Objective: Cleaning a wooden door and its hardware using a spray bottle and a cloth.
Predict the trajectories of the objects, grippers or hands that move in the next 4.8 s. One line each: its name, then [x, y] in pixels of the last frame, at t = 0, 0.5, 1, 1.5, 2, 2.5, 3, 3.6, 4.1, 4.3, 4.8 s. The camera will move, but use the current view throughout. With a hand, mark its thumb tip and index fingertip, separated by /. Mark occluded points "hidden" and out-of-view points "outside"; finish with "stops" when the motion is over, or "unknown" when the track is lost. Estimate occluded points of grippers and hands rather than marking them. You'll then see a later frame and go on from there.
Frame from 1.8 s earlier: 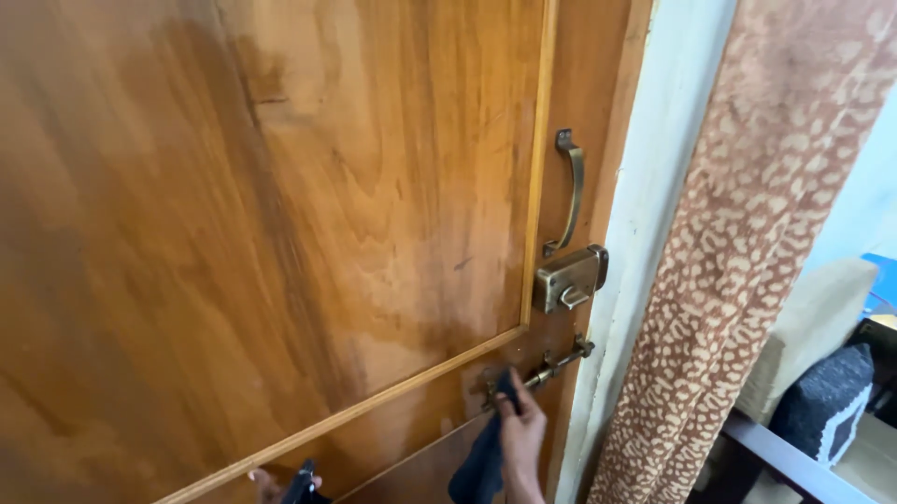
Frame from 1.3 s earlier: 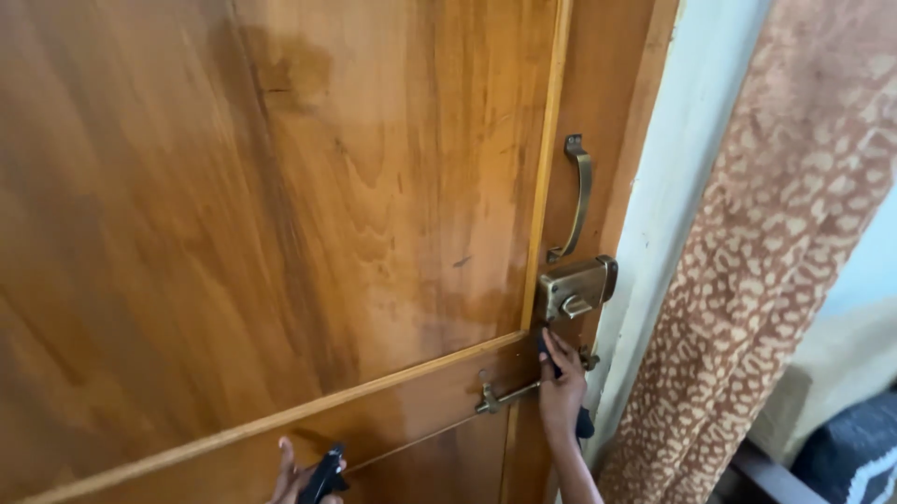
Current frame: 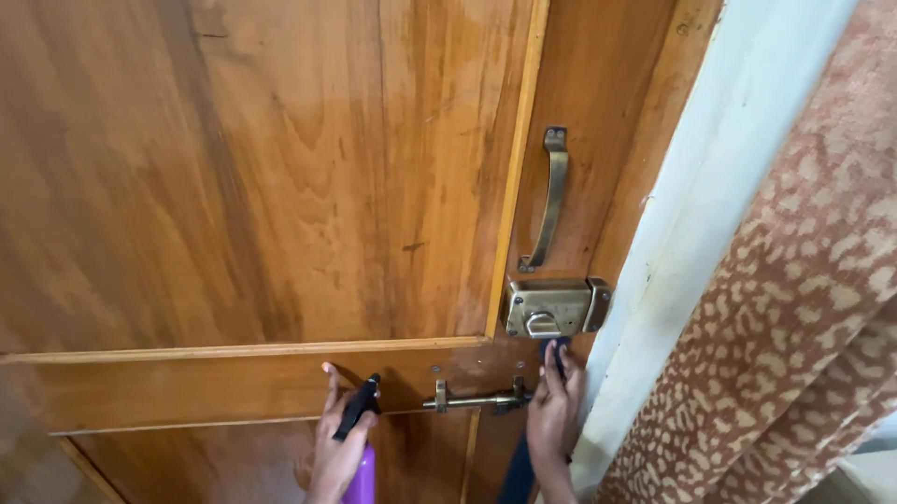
purple spray bottle with black trigger: [359, 445] [361, 445] [360, 452] [361, 451] [362, 454] [364, 451] [371, 444] [372, 438] [371, 435] [377, 439] [369, 434]
dark blue cloth: [530, 434] [475, 440] [479, 380] [460, 440] [508, 456] [494, 445] [472, 456] [500, 410] [481, 408] [480, 455] [560, 446]
left hand: [369, 416]/[371, 394] [372, 421]/[376, 405] [372, 422]/[377, 403] [371, 423]/[377, 408] [373, 420]/[380, 410] [377, 417]/[381, 406] [381, 419]/[385, 402] [382, 423]/[386, 399] [382, 430]/[387, 400] [385, 426]/[393, 399] [379, 425]/[388, 405]
right hand: [549, 377]/[548, 343] [500, 407]/[482, 360] [479, 407]/[463, 356] [476, 411]/[453, 370] [512, 402]/[486, 363] [501, 409]/[482, 364] [498, 411]/[488, 361] [492, 414]/[488, 361] [481, 425]/[467, 371] [512, 411]/[498, 361] [591, 383]/[588, 344]

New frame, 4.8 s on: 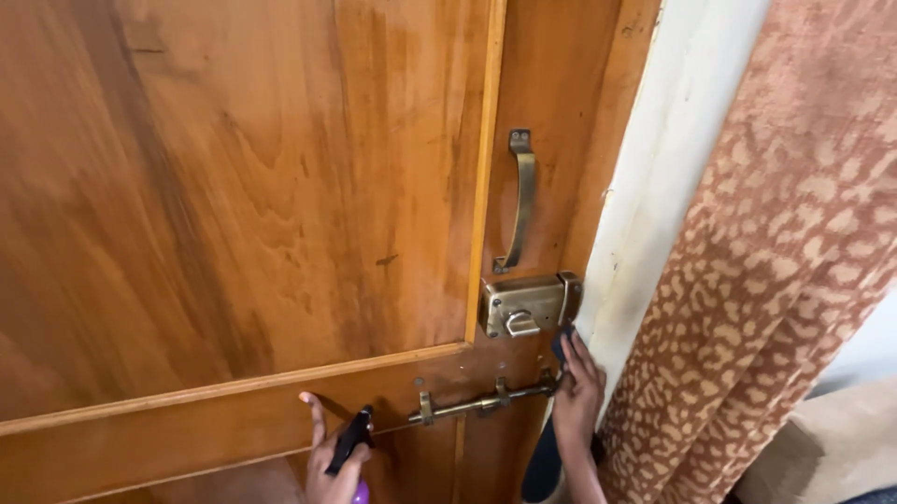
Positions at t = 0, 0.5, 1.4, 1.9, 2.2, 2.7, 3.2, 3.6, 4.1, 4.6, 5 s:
purple spray bottle with black trigger: [352, 459] [350, 454] [347, 451] [352, 463] [356, 463] [345, 455] [344, 457] [336, 456] [337, 458] [332, 463] [335, 466]
dark blue cloth: [548, 441] [523, 448] [546, 423] [527, 437] [516, 435] [519, 419] [469, 447] [444, 412] [426, 420] [446, 439] [409, 451]
left hand: [362, 449]/[369, 425] [360, 444]/[364, 422] [353, 439]/[356, 417] [360, 439]/[362, 418] [363, 441]/[362, 417] [356, 445]/[356, 416] [355, 448]/[359, 422] [347, 452]/[354, 426] stops
right hand: [570, 374]/[564, 336] [557, 387]/[549, 344] [559, 405]/[547, 365] [553, 386]/[549, 348] [533, 385]/[541, 363] [530, 388]/[535, 367] [489, 398]/[498, 373] [450, 403]/[465, 379] [431, 410]/[442, 385] [460, 398]/[476, 380] [451, 406]/[451, 393]

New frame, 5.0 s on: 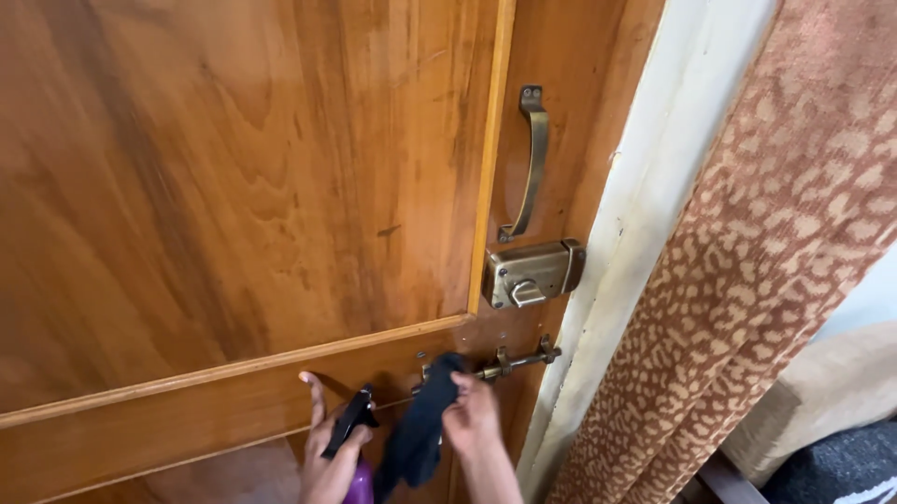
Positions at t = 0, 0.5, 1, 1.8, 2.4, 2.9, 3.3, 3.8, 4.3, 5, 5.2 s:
purple spray bottle with black trigger: [352, 445] [354, 445] [357, 446] [356, 447] [360, 439] [357, 433] [352, 438] [355, 437] [365, 444] [405, 446] [406, 452]
dark blue cloth: [422, 424] [467, 386] [445, 423] [534, 397] [541, 434] [535, 427] [507, 411] [502, 420] stops
left hand: [361, 434]/[368, 410] [365, 433]/[370, 407] [366, 435]/[371, 410] [367, 443]/[375, 418] [370, 431]/[376, 405] [364, 429]/[370, 403] [362, 437]/[370, 413] [367, 437]/[373, 417] [382, 443]/[369, 403] [414, 450]/[404, 399] [423, 457]/[411, 417]
right hand: [462, 378]/[460, 364] [476, 374]/[479, 360] [499, 371]/[486, 362] [551, 353]/[541, 335] [544, 371]/[523, 350] [544, 394]/[551, 378] [539, 374]/[546, 367] [527, 381]/[535, 375] [536, 373]/[547, 364] [520, 376]/[527, 367] [516, 377]/[523, 368]

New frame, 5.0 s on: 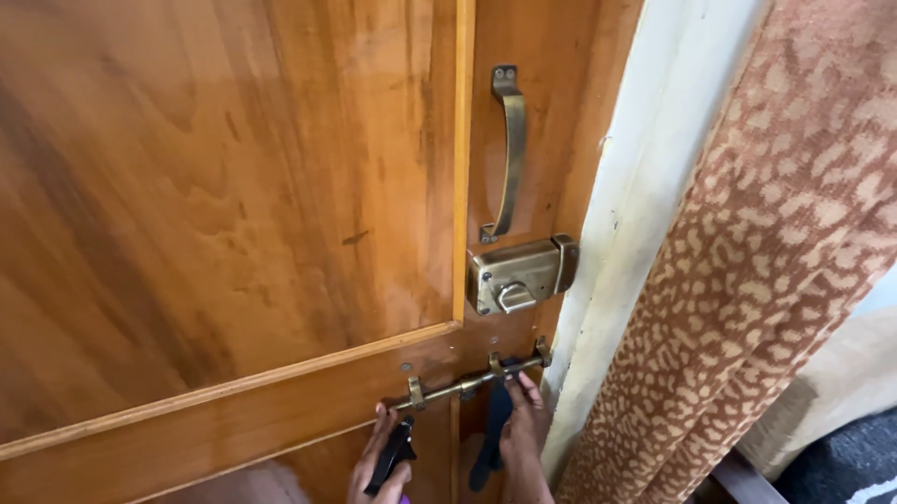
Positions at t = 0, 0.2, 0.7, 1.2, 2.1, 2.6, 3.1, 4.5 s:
purple spray bottle with black trigger: [391, 465] [394, 469] [458, 459] [460, 471] [415, 492] [385, 489] [383, 500] [389, 499]
dark blue cloth: [495, 420] [493, 423] [496, 428] [500, 424] [493, 435] [500, 411] [446, 458] [430, 449]
left hand: [401, 468]/[389, 414] [411, 473]/[398, 431] [470, 465]/[475, 417] [470, 481]/[485, 438] [427, 496]/[443, 458] [390, 490]/[406, 450] [393, 499]/[411, 461] [402, 500]/[420, 465]
right hand: [511, 380]/[519, 371] [507, 382]/[515, 372] [503, 380]/[510, 373] [506, 380]/[515, 371] [504, 381]/[510, 376] [496, 390]/[503, 382] [464, 400]/[470, 392] [443, 405]/[449, 398]

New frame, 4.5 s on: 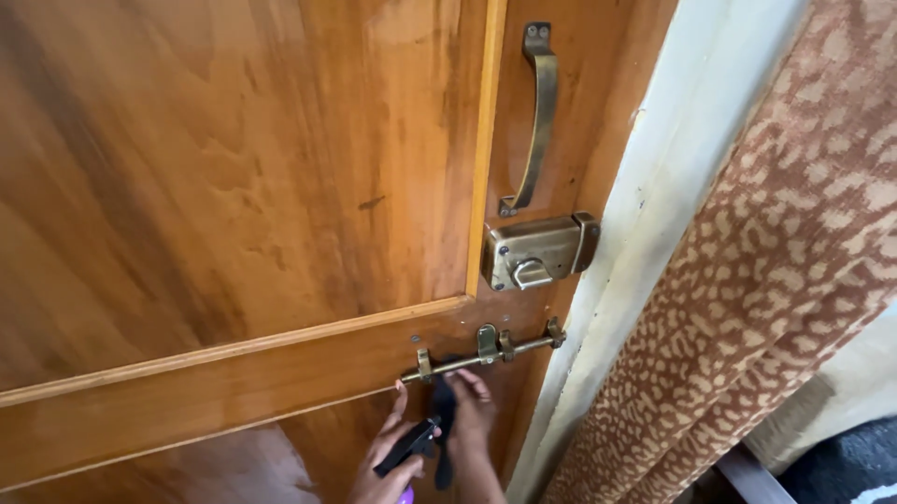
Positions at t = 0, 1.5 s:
purple spray bottle with black trigger: [404, 459] [355, 477]
dark blue cloth: [443, 417] [400, 414]
left hand: [416, 461]/[434, 430] [364, 486]/[379, 453]
right hand: [457, 376]/[463, 371] [415, 387]/[424, 381]

